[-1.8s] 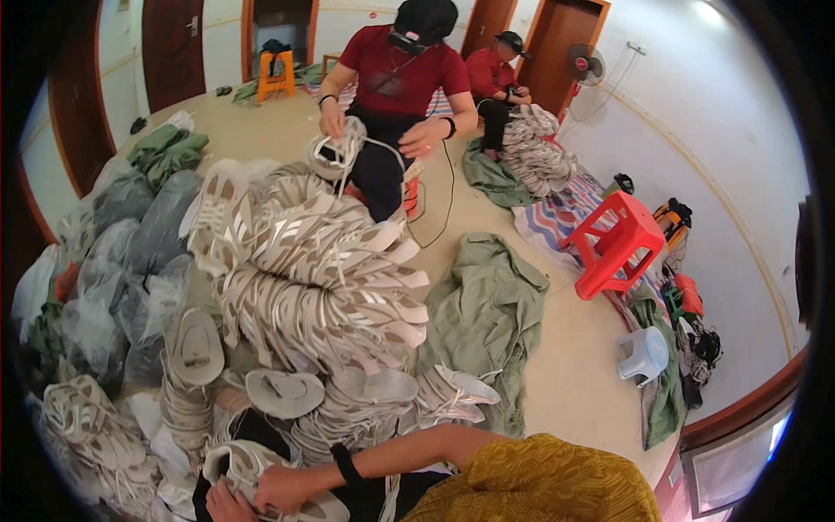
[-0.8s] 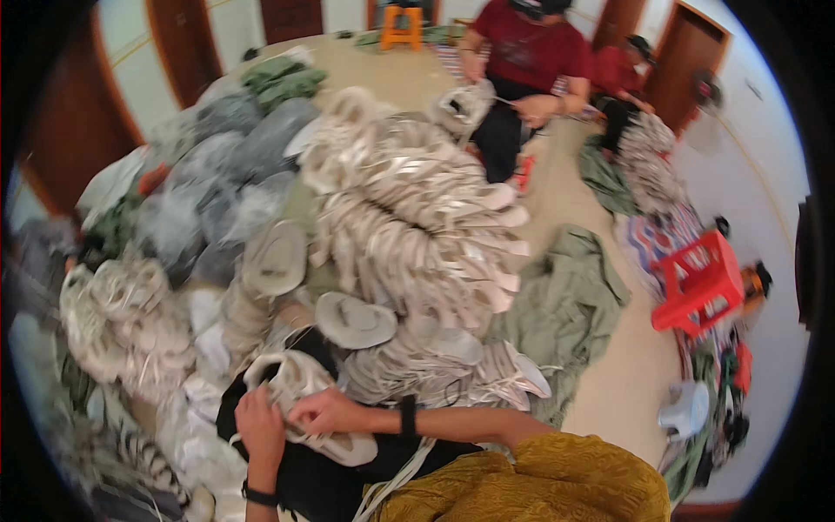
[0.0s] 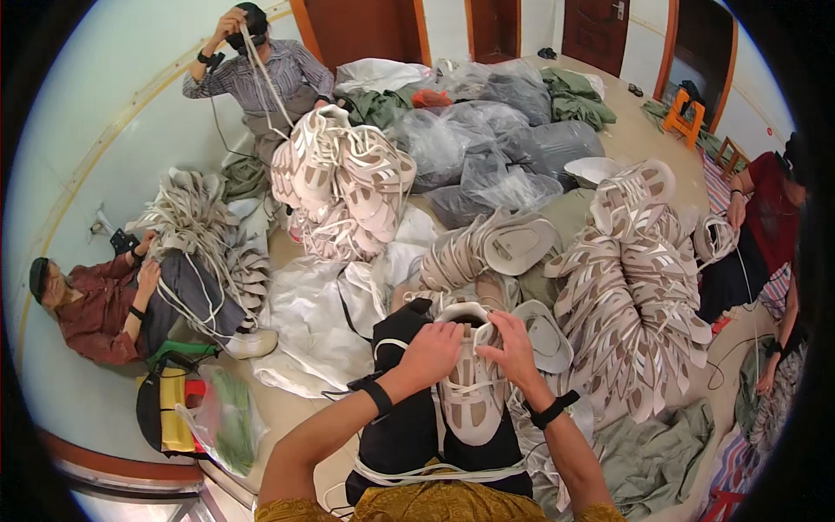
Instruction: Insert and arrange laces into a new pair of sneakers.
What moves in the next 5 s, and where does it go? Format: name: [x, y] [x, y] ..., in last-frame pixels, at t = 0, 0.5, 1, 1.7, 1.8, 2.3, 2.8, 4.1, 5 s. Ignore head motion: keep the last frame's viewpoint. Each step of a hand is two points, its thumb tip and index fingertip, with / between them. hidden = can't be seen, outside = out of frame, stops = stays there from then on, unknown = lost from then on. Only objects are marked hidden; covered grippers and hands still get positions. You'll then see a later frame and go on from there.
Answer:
white flat shoelace: [470, 388] [471, 391] [478, 366] [473, 383] [480, 381] [464, 383] [473, 381] [452, 370] [463, 379]
left hand: [457, 348]/[460, 331] [461, 351]/[465, 333] [453, 355]/[450, 347] [451, 353]/[455, 350] [455, 348]/[460, 345] [428, 389]/[436, 375] [439, 376]/[447, 366] [448, 387]/[450, 381] [456, 392]/[449, 384]
right hand: [481, 350]/[492, 317] [482, 352]/[490, 318] [482, 310]/[479, 295] [475, 338]/[475, 320] [477, 334]/[480, 318] [516, 347]/[519, 322] [520, 376]/[519, 357] [476, 380]/[461, 369] [489, 381]/[470, 367]

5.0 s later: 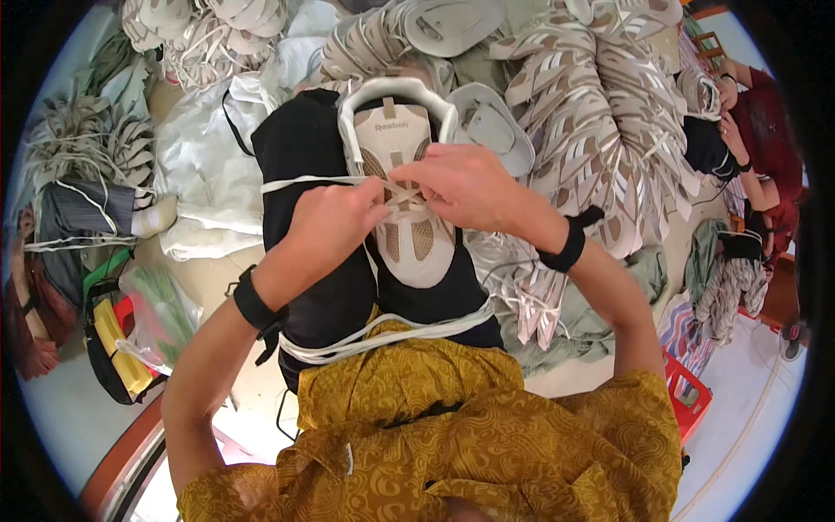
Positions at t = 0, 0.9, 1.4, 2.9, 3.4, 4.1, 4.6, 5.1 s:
beige sneaker upper: [407, 187] [404, 179] [407, 178] [404, 182] [404, 182] [404, 182] [391, 181] [400, 181]
white flat shoelace: [389, 189] [392, 184] [395, 184] [355, 192] [358, 192] [362, 193] [374, 144] [382, 140]
left hand: [382, 210]/[370, 199] [380, 201]/[379, 184] [380, 196]/[376, 193] unknown
right hand: [429, 190]/[397, 171] [442, 160]/[412, 136] [422, 188]/[394, 166] [648, 34]/[652, 29] unknown

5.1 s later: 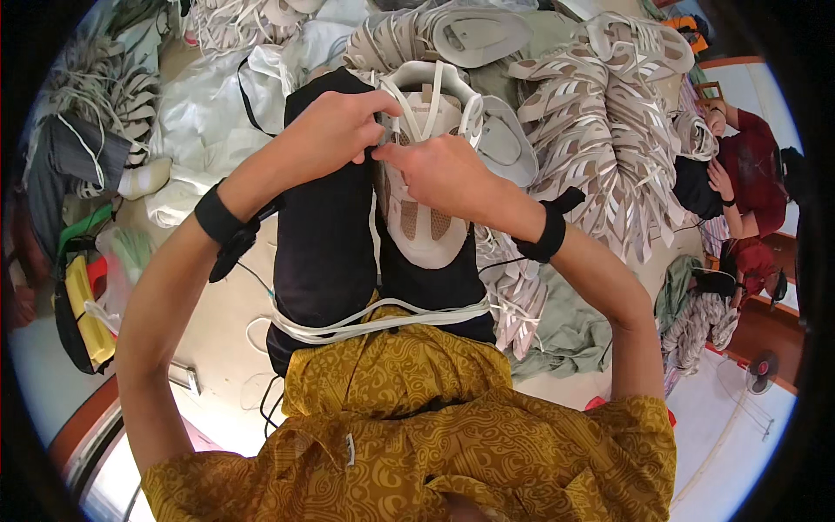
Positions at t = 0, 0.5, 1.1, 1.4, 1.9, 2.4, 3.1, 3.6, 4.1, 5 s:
white flat shoelace: [417, 127] [421, 123] [420, 128] [422, 131] [424, 132] [422, 131] [423, 159] [421, 161] [438, 166] [435, 163]
left hand: [374, 125]/[395, 114] [389, 130]/[412, 117] [356, 169]/[367, 162] [357, 185]/[370, 181] [360, 191]/[372, 190] [396, 190]/[406, 180] [394, 200]/[394, 191] [394, 194]/[399, 185] [390, 183]/[411, 160] [399, 168]/[401, 157]
right hand: [406, 174]/[381, 157] [429, 191]/[391, 166] [418, 188]/[387, 151] [426, 200]/[385, 161] [418, 185]/[389, 148] [421, 192]/[393, 146] [434, 138]/[415, 118] [425, 116]/[407, 108] [492, 141]/[485, 140] [495, 126]/[497, 124]

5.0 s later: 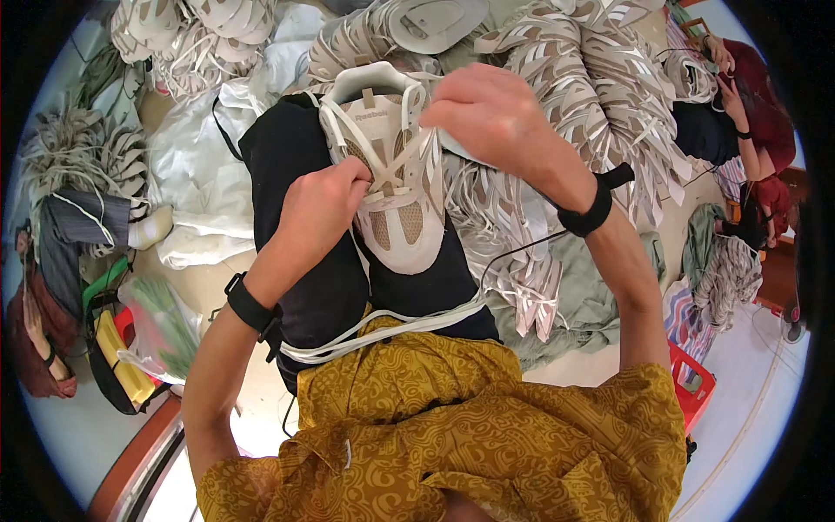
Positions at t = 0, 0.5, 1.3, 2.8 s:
white flat shoelace: [388, 175] [390, 174] [391, 175] [234, 213]
left hand: [361, 184]/[361, 173] [360, 177]/[361, 172] [214, 104]/[239, 95] [43, 254]/[48, 240]
right hand: [435, 123]/[434, 121] [479, 107]/[478, 105] [529, 91]/[527, 88] outside

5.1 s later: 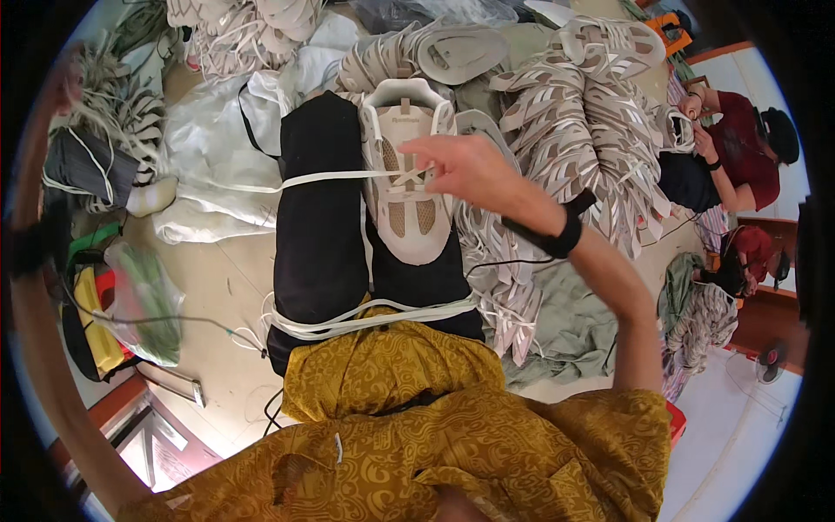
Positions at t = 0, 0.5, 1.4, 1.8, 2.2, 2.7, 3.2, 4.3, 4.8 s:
white flat shoelace: [385, 175] [429, 166] [458, 122] [459, 128] [504, 121] outside hidden hidden hidden
right hand: [432, 174]/[405, 142] [461, 125]/[457, 101] [492, 108]/[489, 84] [523, 100]/[518, 69] [648, 23]/outside unknown

